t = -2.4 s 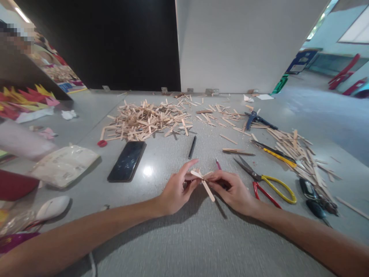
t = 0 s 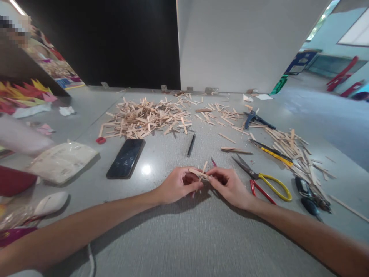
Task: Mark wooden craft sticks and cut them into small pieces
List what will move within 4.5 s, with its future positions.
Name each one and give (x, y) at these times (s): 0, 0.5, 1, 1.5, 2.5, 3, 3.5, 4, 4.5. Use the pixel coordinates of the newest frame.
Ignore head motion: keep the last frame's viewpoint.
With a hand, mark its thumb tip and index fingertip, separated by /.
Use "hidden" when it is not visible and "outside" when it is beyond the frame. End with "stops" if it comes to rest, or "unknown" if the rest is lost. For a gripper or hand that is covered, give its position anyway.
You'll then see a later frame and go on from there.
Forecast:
left hand: (209, 187)/(206, 181) (210, 187)/(204, 180) (206, 179)/(202, 171) (205, 180)/(205, 169) (206, 186)/(208, 167) (205, 179)/(204, 166) (206, 182)/(205, 167) (203, 178)/(204, 169) (202, 177)/(204, 169)
right hand: (206, 178)/(203, 183) (205, 180)/(203, 184) (211, 173)/(207, 171) (206, 180)/(202, 181) (209, 178)/(205, 188) (207, 179)/(203, 178) (210, 178)/(205, 182) (217, 171)/(208, 164) (212, 178)/(204, 178)

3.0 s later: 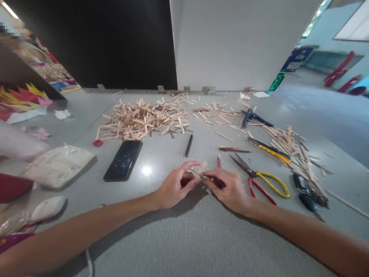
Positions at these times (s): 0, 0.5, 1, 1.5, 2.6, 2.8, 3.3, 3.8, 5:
left hand: (202, 179)/(202, 166) (204, 182)/(203, 167) (201, 177)/(202, 169) (200, 177)/(202, 169) (200, 177)/(203, 168) (201, 179)/(204, 168) (200, 179)/(204, 168) (201, 179)/(205, 171) (205, 184)/(210, 176)
right hand: (205, 179)/(201, 178) (208, 178)/(203, 182) (214, 170)/(206, 164) (210, 177)/(202, 178) (208, 178)/(198, 181) (203, 180)/(198, 185) (204, 177)/(198, 185) (205, 177)/(203, 185) (205, 176)/(201, 183)

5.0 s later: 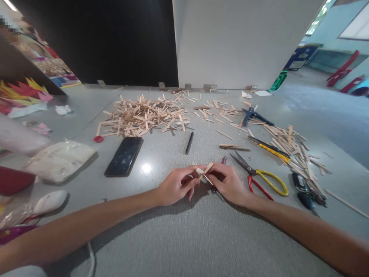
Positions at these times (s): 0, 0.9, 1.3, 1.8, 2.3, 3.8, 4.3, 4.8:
interlocked craft stick cross: (204, 173) (202, 175) (196, 165) (190, 155) (190, 155) (191, 156) (157, 111) hidden
left hand: (205, 181)/(209, 173) (205, 181)/(199, 179) (196, 168)/(196, 167) (230, 195)/(262, 193) (204, 116)/(212, 94) (189, 157)/(189, 156) (170, 116)/(171, 116) (175, 139)/(178, 132)
right hand: (205, 173)/(201, 180) (202, 176)/(198, 185) (213, 160)/(211, 158) (194, 127)/(193, 128) (206, 101)/(198, 111) unknown

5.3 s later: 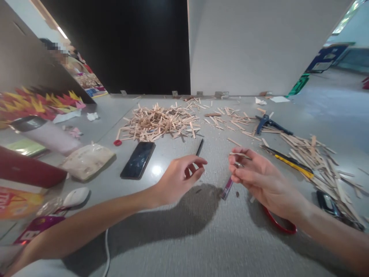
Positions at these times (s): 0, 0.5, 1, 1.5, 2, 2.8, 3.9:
left hand: (204, 168)/(207, 167) (215, 183)/(214, 180) (224, 189)/(219, 195) (224, 201)/(219, 193) (211, 174)/(209, 187) (196, 183)/(210, 176) (218, 195)/(217, 196)
right hand: (231, 168)/(233, 153) (224, 185)/(229, 159) (217, 197)/(224, 168) (212, 191)/(227, 167) (214, 180)/(221, 164) (220, 174)/(224, 161) (216, 195)/(222, 180)

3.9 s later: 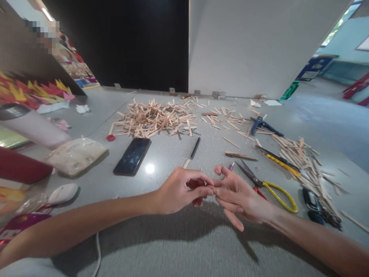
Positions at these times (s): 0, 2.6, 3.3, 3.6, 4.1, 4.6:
black pen: (195, 148) (191, 145) (191, 145) (193, 142) (187, 141) (176, 139)
purple utility knife: (231, 167) (231, 167) (227, 202) (229, 202) stops
wooden craft stick: (187, 163) (182, 174) hidden hidden hidden hidden
wooden craft stick: hidden hidden (225, 192) (195, 200) (209, 152) (191, 187)
left hand: (214, 191)/(213, 192) (186, 171)/(183, 172) (171, 161)/(188, 158) (168, 157)/(184, 153) (164, 151)/(180, 149) (167, 150)/(177, 149)

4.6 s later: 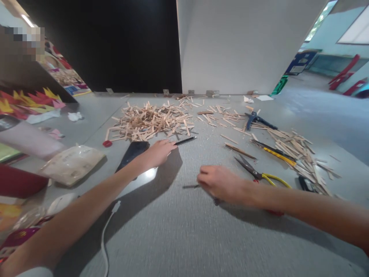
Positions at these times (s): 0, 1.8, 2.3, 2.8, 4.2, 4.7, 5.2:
purple utility knife: (234, 196) (234, 196) (234, 196) (234, 196) (246, 222) (244, 211) (244, 211)
wooden craft stick: (193, 185) (209, 124) (211, 132) (219, 136) (211, 191) (208, 128) (204, 147)
right hand: (203, 179)/(202, 185) (214, 126)/(212, 132) (214, 132)/(213, 137) (225, 137)/(225, 142) (225, 190)/(224, 199) (214, 130)/(212, 135) (211, 149)/(208, 153)

